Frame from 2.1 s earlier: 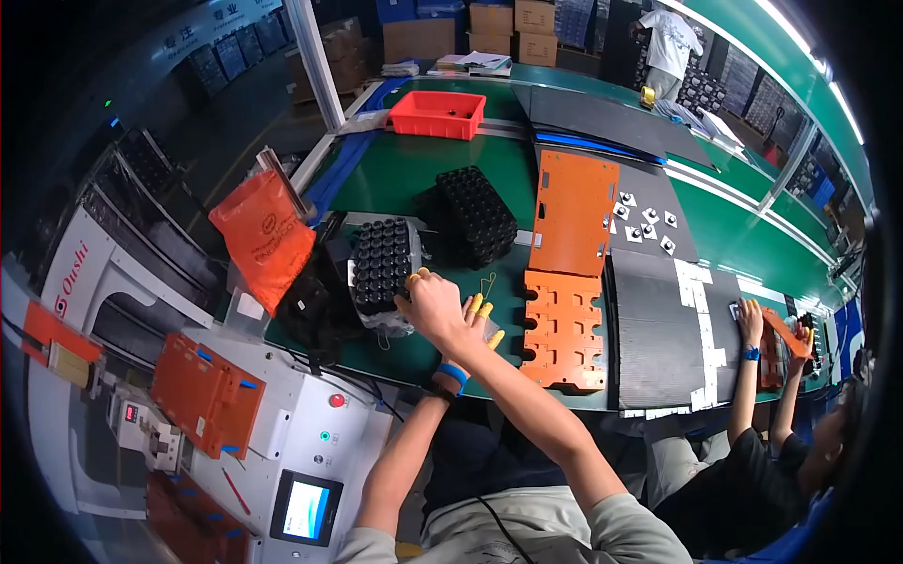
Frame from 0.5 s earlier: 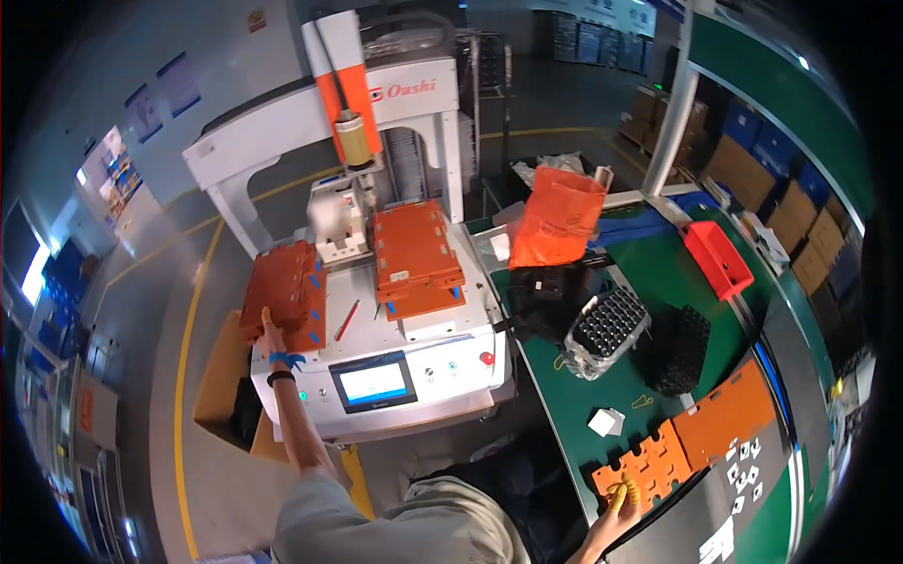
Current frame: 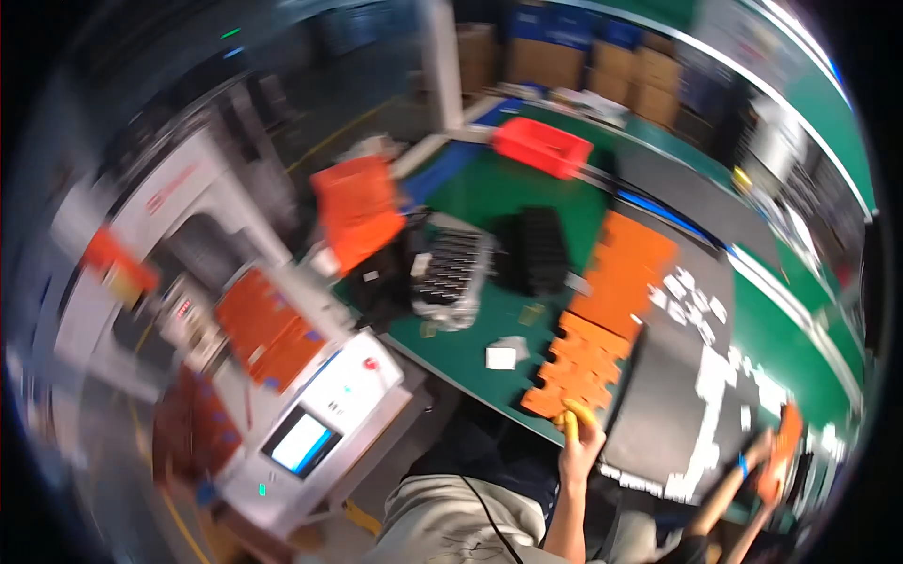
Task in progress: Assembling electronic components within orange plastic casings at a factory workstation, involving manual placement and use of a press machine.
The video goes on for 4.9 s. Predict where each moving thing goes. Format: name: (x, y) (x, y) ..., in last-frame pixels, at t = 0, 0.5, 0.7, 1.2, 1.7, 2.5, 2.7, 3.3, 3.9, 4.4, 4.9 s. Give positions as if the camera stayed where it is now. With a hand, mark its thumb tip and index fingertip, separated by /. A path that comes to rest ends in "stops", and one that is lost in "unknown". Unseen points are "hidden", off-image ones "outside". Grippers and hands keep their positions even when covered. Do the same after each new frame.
orange hinged fixture: (183, 423) (328, 363) (489, 371) (648, 418) (667, 409) (656, 429) (654, 428) (760, 462) stops
orange hinged fixture: (780, 451) (780, 451) (780, 451) (747, 440) (742, 456) (729, 487) (729, 490) (699, 416) (665, 407) (663, 402) (653, 430)
left hand: (269, 533)/(258, 514) (253, 403)/(252, 397) (362, 364)/(379, 340) (549, 384)/(566, 365) (620, 402)/(634, 397) (624, 446)/(628, 447) (622, 443)/(625, 444) (614, 434)/(625, 439) (636, 430)/(654, 414) (662, 424)/(662, 416) (637, 425)/(640, 429)
right hand: (566, 413)/(565, 402) (659, 491)/(656, 480) (682, 487)/(684, 475) (746, 485)/(743, 482) (729, 507)/(732, 492) (705, 551)/(710, 535) (703, 558)/(709, 540) (702, 497)/(704, 474) (681, 469)/(675, 449) (680, 460)/(672, 443) (659, 484)/(660, 464)

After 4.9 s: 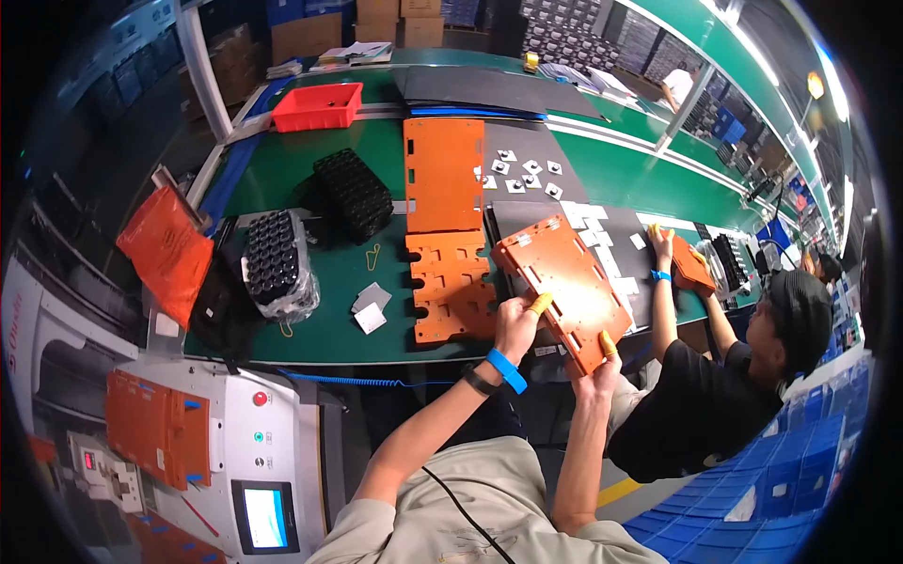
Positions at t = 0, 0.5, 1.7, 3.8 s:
orange hinged fixture: (563, 290) (557, 308) (563, 266) (553, 266)
left hand: (544, 296)/(549, 299) (512, 275)/(515, 276) (540, 323)/(521, 302) (530, 318)/(519, 304)
right hand: (604, 333)/(591, 318) (592, 347)/(582, 337) (581, 308)/(561, 311) (697, 499)/(694, 496)

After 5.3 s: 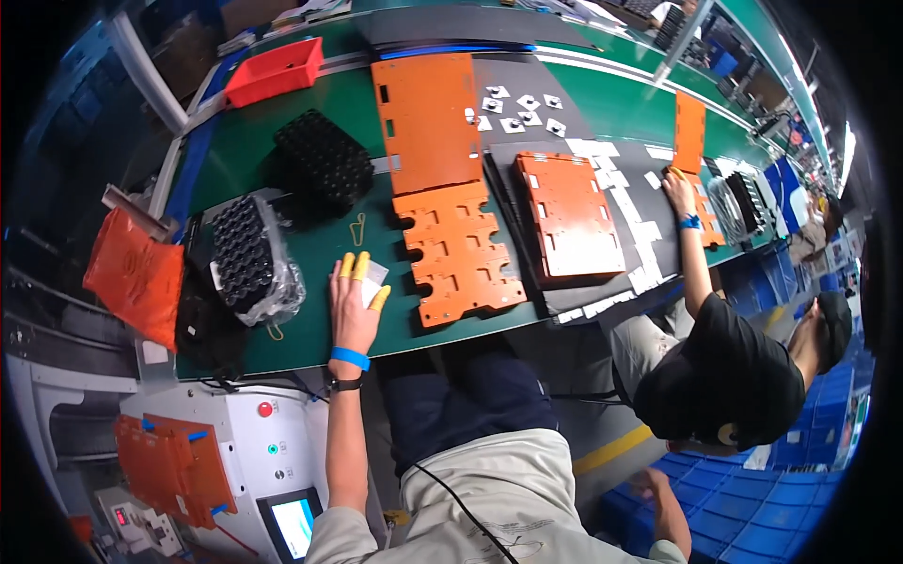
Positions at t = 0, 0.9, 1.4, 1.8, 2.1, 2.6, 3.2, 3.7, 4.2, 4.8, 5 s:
left hand: (383, 289)/(363, 254) (543, 288)/(531, 270) (544, 282)/(532, 266) (543, 286)/(531, 267) (541, 288)/(530, 270) (542, 286)/(531, 269) (534, 262)/(518, 255) (521, 191)/(511, 195) stops
right hand: (626, 477)/(629, 485) (576, 278)/(569, 243) (599, 249)/(587, 218) (616, 95)/(635, 84) (580, 74)/(583, 73) (564, 117)/(564, 115) (551, 147)/(553, 149) (543, 190)/(555, 192) (537, 190)/(547, 192) (545, 185)/(556, 188) (560, 176)/(564, 183)

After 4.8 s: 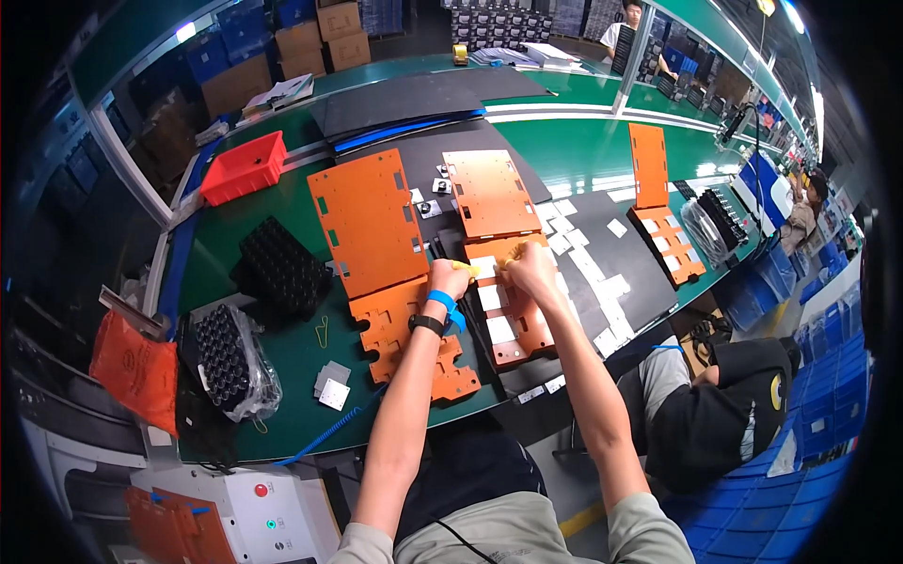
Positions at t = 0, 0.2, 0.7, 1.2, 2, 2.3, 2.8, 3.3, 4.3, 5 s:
small round black lens: hidden hidden hidden hidden hidden hidden (588, 298) (553, 360) hidden (462, 421)
left hand: (474, 265)/(472, 273) (477, 265)/(472, 270) (471, 270)/(474, 275) (476, 269)/(470, 271) (447, 265)/(436, 290) (431, 288)/(413, 318) (416, 330)/(402, 355) (519, 388)/(499, 342) (454, 402)/(474, 394) (427, 408)/(440, 370)
right hand: (500, 261)/(513, 261) (514, 250)/(520, 255) (517, 247)/(516, 254) (533, 271)/(525, 267) (604, 327)/(623, 318) (593, 337)/(601, 331) (585, 297)/(595, 284) (566, 367)/(543, 341) (469, 425)/(452, 385) (470, 428)/(442, 375)

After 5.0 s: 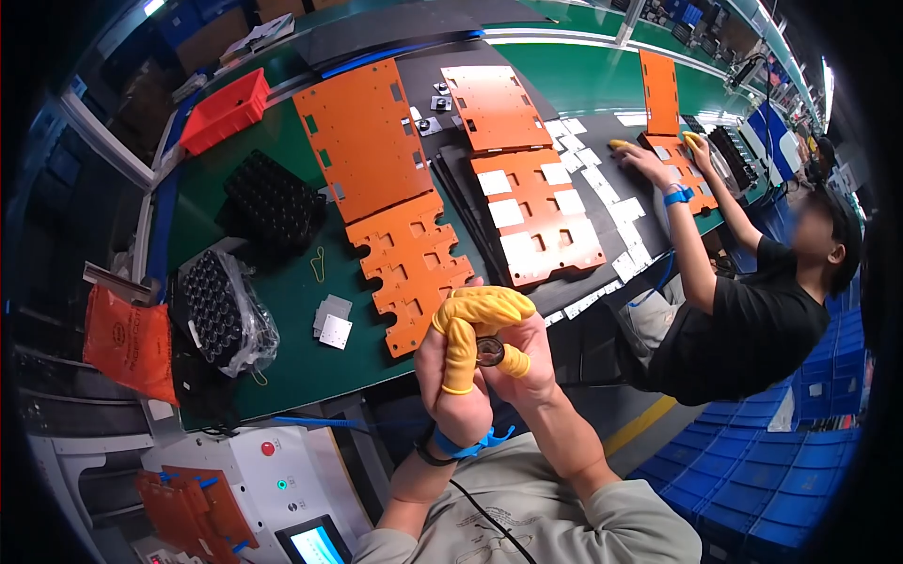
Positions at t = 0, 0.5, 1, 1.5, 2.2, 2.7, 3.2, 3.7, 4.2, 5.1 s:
small round black lens: (488, 351) (485, 359) (510, 363) (514, 351) (513, 378) (502, 378) (508, 363) (518, 364) (502, 366) (504, 367)
left hand: (448, 338)/(459, 291) (518, 360)/(521, 326) (522, 394)/(532, 336) (523, 379)/(531, 319) (538, 418)/(533, 350) (540, 382)/(534, 357) (465, 366)/(486, 316) (463, 374)/(488, 319) (513, 379)/(512, 339) (515, 387)/(520, 338)
right hand: (499, 359)/(461, 298) (521, 363)/(471, 309) (542, 376)/(472, 311) (546, 360)/(489, 298) (539, 387)/(479, 321) (516, 384)/(471, 320) (538, 366)/(475, 294) (554, 370)/(467, 305) (515, 375)/(472, 313) (532, 372)/(468, 317)

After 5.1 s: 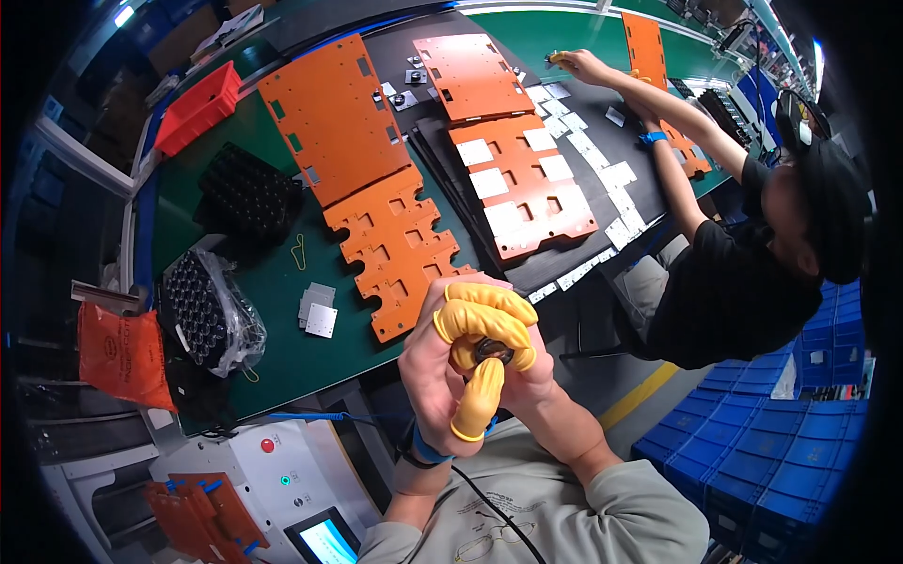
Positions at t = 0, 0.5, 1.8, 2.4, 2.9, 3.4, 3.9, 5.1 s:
small round black lens: (491, 351) (489, 351) (506, 352) (505, 356) (506, 344) (498, 311) (492, 286) (412, 269)
left hand: (505, 374)/(508, 318) (498, 370)/(507, 322) (507, 374)/(510, 318) (496, 367)/(514, 326) (485, 351)/(495, 312) (484, 267)/(502, 252) (523, 293)/(501, 260) (419, 260)/(422, 259)
right hand: (522, 356)/(450, 297) (505, 362)/(457, 295) (538, 354)/(457, 292) (540, 360)/(453, 300) (541, 342)/(459, 284) (497, 287)/(472, 257) (509, 276)/(473, 275) (657, 208)/(647, 225)

